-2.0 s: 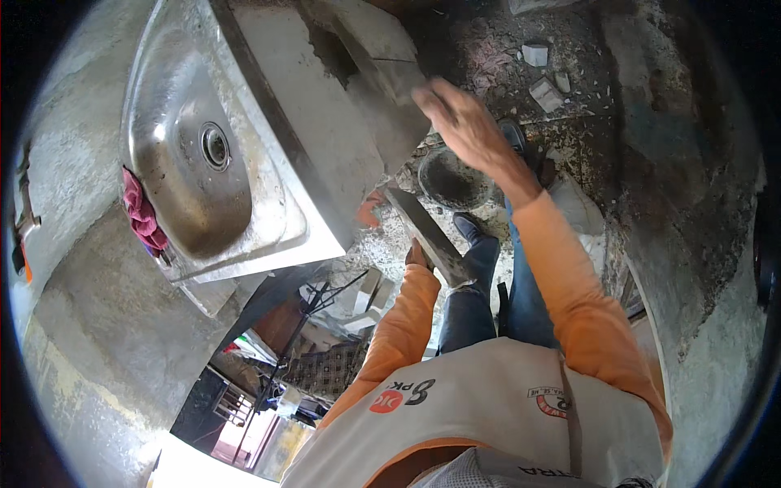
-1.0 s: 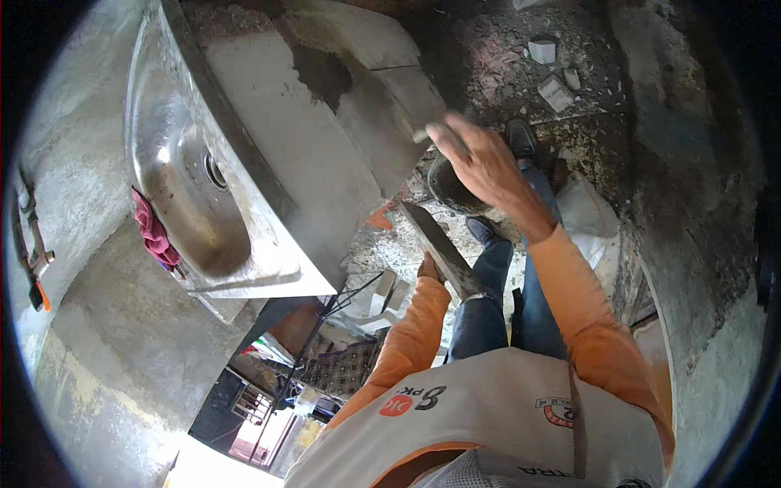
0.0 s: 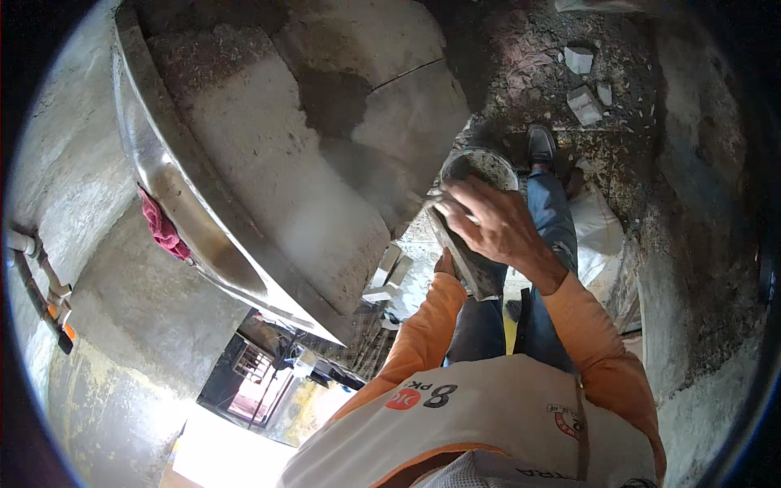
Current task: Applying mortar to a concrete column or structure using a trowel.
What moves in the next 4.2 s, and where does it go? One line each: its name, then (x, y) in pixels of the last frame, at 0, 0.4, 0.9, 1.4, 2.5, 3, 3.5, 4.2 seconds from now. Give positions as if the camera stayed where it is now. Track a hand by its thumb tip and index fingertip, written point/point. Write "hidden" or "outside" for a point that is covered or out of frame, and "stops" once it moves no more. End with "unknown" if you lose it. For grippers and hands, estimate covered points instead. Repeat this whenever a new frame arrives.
pointed mortar trowel: (397, 185) (387, 170) (375, 131) (418, 102) (505, 212) (543, 164) (551, 104) (517, 77)
rectangular plastering float: (464, 254) (460, 247) (454, 249) (458, 251) (420, 220) (404, 142) (388, 150) (369, 166)
left hand: (429, 241)/(442, 235) (429, 234)/(441, 229) (426, 238)/(439, 232) (428, 242)/(440, 235) (411, 224)/(410, 228) (369, 172)/(363, 160) (355, 149)/(336, 156) (346, 223)/(274, 224)
right hand: (444, 206)/(448, 185) (436, 192)/(428, 180) (407, 152)/(412, 134) (453, 136)/(451, 121) (504, 241)/(511, 233) (527, 183)/(541, 161) (537, 125)/(552, 109) (529, 105)/(539, 85)

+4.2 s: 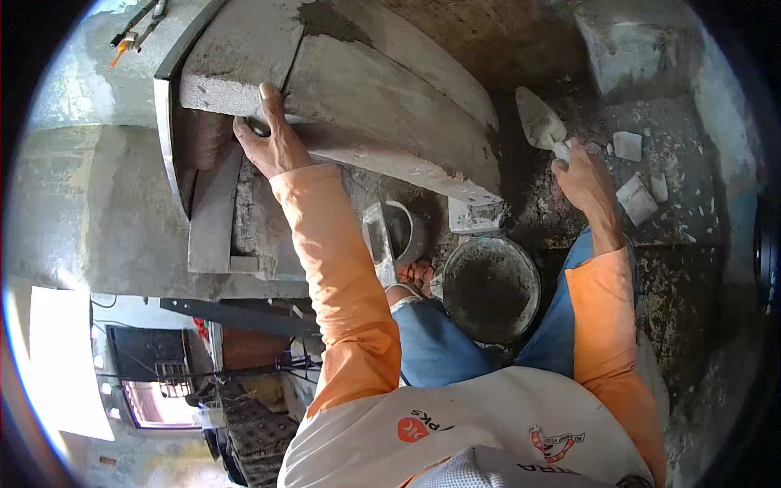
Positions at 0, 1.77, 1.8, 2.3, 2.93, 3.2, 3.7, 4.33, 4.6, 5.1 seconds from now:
pointed mortar trowel: (545, 128) (527, 280) (528, 281) (528, 284) (513, 286) (508, 264) (471, 105) (423, 45) (620, 14) (436, 28)
wide dark mortar bucket: (489, 289) (489, 283) (491, 284) (508, 266) (501, 267) (501, 272) (480, 279) stops
left hand: (270, 81)/(241, 105) (488, 239)/(483, 252) (489, 240)/(483, 253) (496, 261)/(490, 244) (477, 234)/(476, 233) (465, 235)/(468, 248) (447, 243)/(443, 254) (216, 126)/(253, 89) (221, 117)/(251, 92) (227, 113)/(252, 89)
right hand: (558, 163)/(573, 148) (539, 300)/(539, 294) (540, 303)/(540, 296) (541, 313)/(544, 303) (539, 291)/(536, 276) (549, 278)/(548, 261) (519, 170)/(512, 156) (423, 119)/(433, 96) (526, 64)/(561, 49) (450, 97)/(465, 82)

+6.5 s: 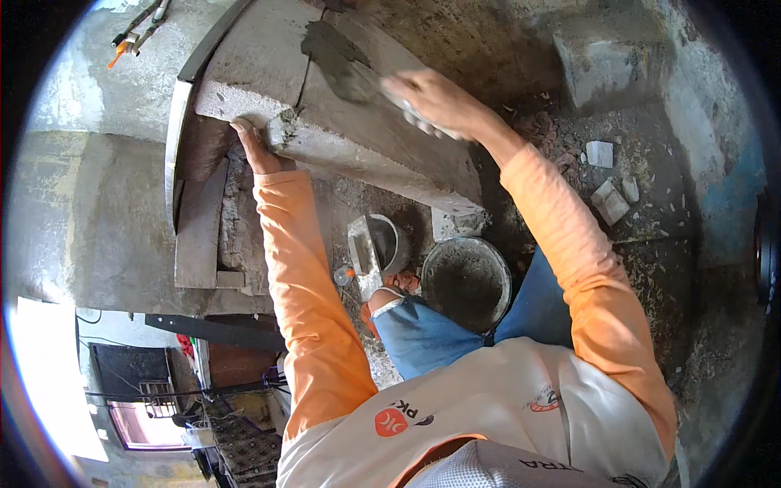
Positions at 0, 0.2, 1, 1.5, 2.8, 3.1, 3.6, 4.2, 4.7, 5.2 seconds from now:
pointed mortar trowel: (356, 79) (393, 63) (345, 47) (354, 45) (390, 62) (378, 73) (398, 61) (416, 62) (453, 96) (340, 65)
left hand: (228, 126)/(252, 104) (229, 123)/(255, 103) (237, 112)/(258, 100) (237, 119)/(262, 96) (232, 123)/(257, 106) (229, 122)/(255, 114) (232, 120)/(257, 114) (232, 121)/(258, 100) (235, 118)/(260, 102) (229, 123)/(252, 104)
right hand: (386, 86)/(386, 93) (426, 74)/(423, 83) (369, 48)/(373, 51) (387, 54)/(383, 56) (425, 68)/(418, 80) (416, 74)/(412, 78) (431, 68)/(423, 71) (444, 67)/(442, 80) (470, 99)/(474, 113) (368, 68)/(369, 64)

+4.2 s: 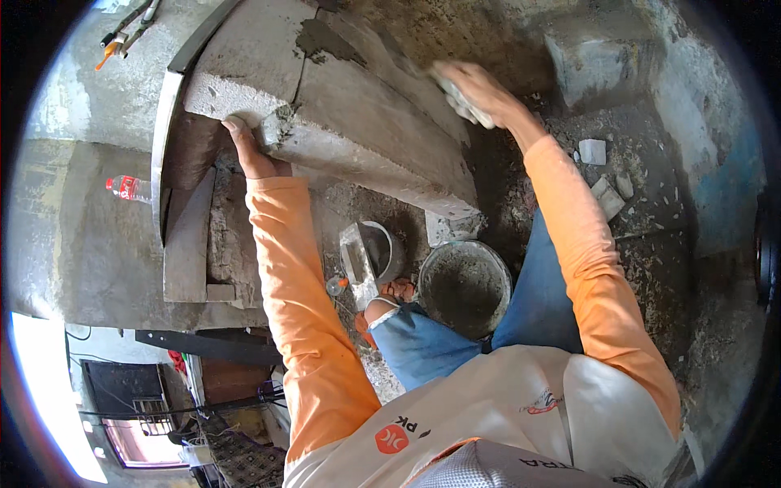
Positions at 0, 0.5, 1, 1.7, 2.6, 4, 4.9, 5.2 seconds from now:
pointed mortar trowel: (409, 63) (445, 98) (332, 66) (383, 107) (336, 115) (426, 76) (409, 89) (370, 92)
left hand: (220, 125)/(246, 104) (224, 120)/(249, 106) (218, 126)/(240, 108) (223, 119)/(252, 99) (422, 163)/(364, 142) (253, 126)/(273, 89) (267, 161)/(239, 127) (280, 171)/(241, 148)
right hand: (437, 67)/(435, 81) (464, 100)/(467, 114) (363, 67)/(362, 65) (422, 116)/(411, 129) (391, 126)/(374, 91) (480, 166)/(495, 121) (433, 128)/(430, 110) (431, 145)/(415, 113)

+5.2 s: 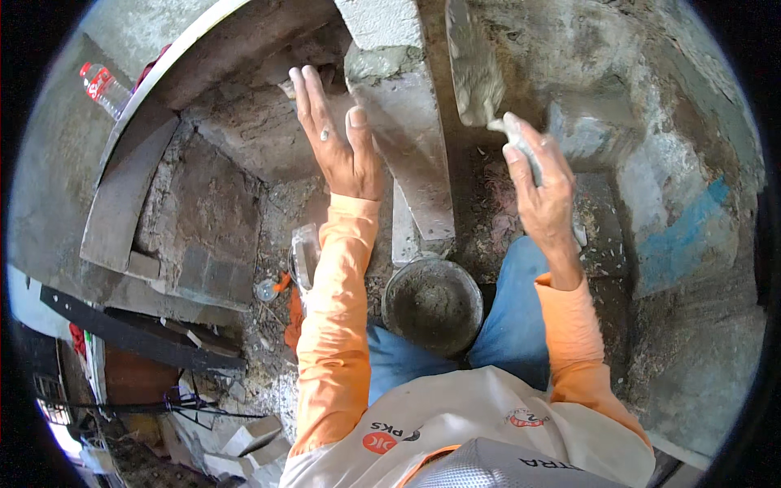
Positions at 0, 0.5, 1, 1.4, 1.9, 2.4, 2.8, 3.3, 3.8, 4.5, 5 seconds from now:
pointed mortar trowel: (480, 85) (506, 106) (440, 155) (435, 175) (507, 85) (489, 63) (416, 81) (379, 71) (475, 86) (510, 248) (639, 226)
wide dark mortar bucket: (432, 307) (432, 307) (432, 307) (432, 307) (432, 307) (432, 307) (432, 307) (432, 307) (432, 307) (441, 315) (500, 270)
left hand: (363, 109)/(307, 69) (400, 200)/(353, 173) (394, 236)/(349, 218) (393, 240)/(352, 222) (372, 238)/(332, 223) unknown
right hand: (511, 149)/(513, 119) (571, 170)/(552, 127) (496, 186)/(486, 154) (486, 196)/(476, 168) (578, 121)/(570, 86) (563, 99)/(549, 63) (497, 88)/(480, 55) (428, 66)/(427, 35) (542, 129)/(537, 99) (541, 279)/(540, 260) (640, 228)/(639, 220)

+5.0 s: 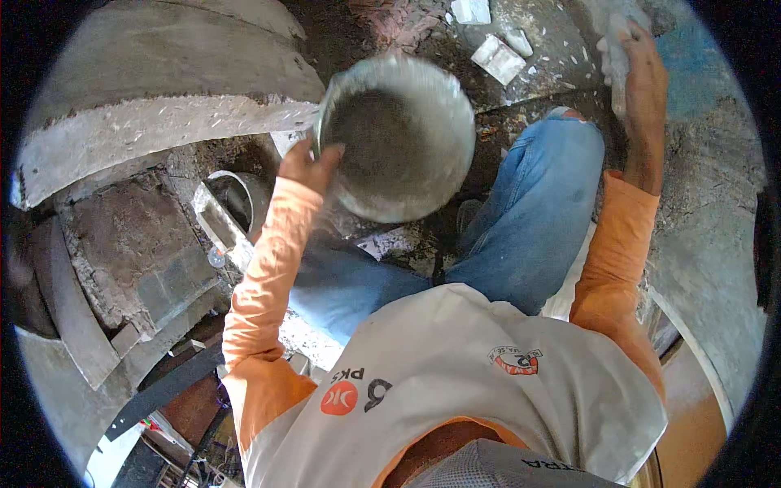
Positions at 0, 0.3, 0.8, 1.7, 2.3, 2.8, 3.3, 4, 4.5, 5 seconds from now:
pointed mortar trowel: (614, 30) (616, 31) (469, 2) (461, 46) outside outside (138, 4) (119, 54) hidden hidden
wide dark mortar bucket: (397, 138) (436, 40) (453, 19) (446, 20) outside stops
left hand: (340, 148)/(327, 138) (371, 33)/(357, 25) (392, 24)/(375, 19) (390, 12)/(380, 14) (354, 32)/(341, 24) unknown
right hand: (617, 35)/(611, 22) (617, 44)/(625, 12) (497, 31)/(489, 14) (499, 54)/(495, 43) (536, 50)/(499, 29) (182, 77)/(179, 57) (196, 49)/(216, 10) (196, 31)/(195, 55) (126, 23)/(150, 38) unknown

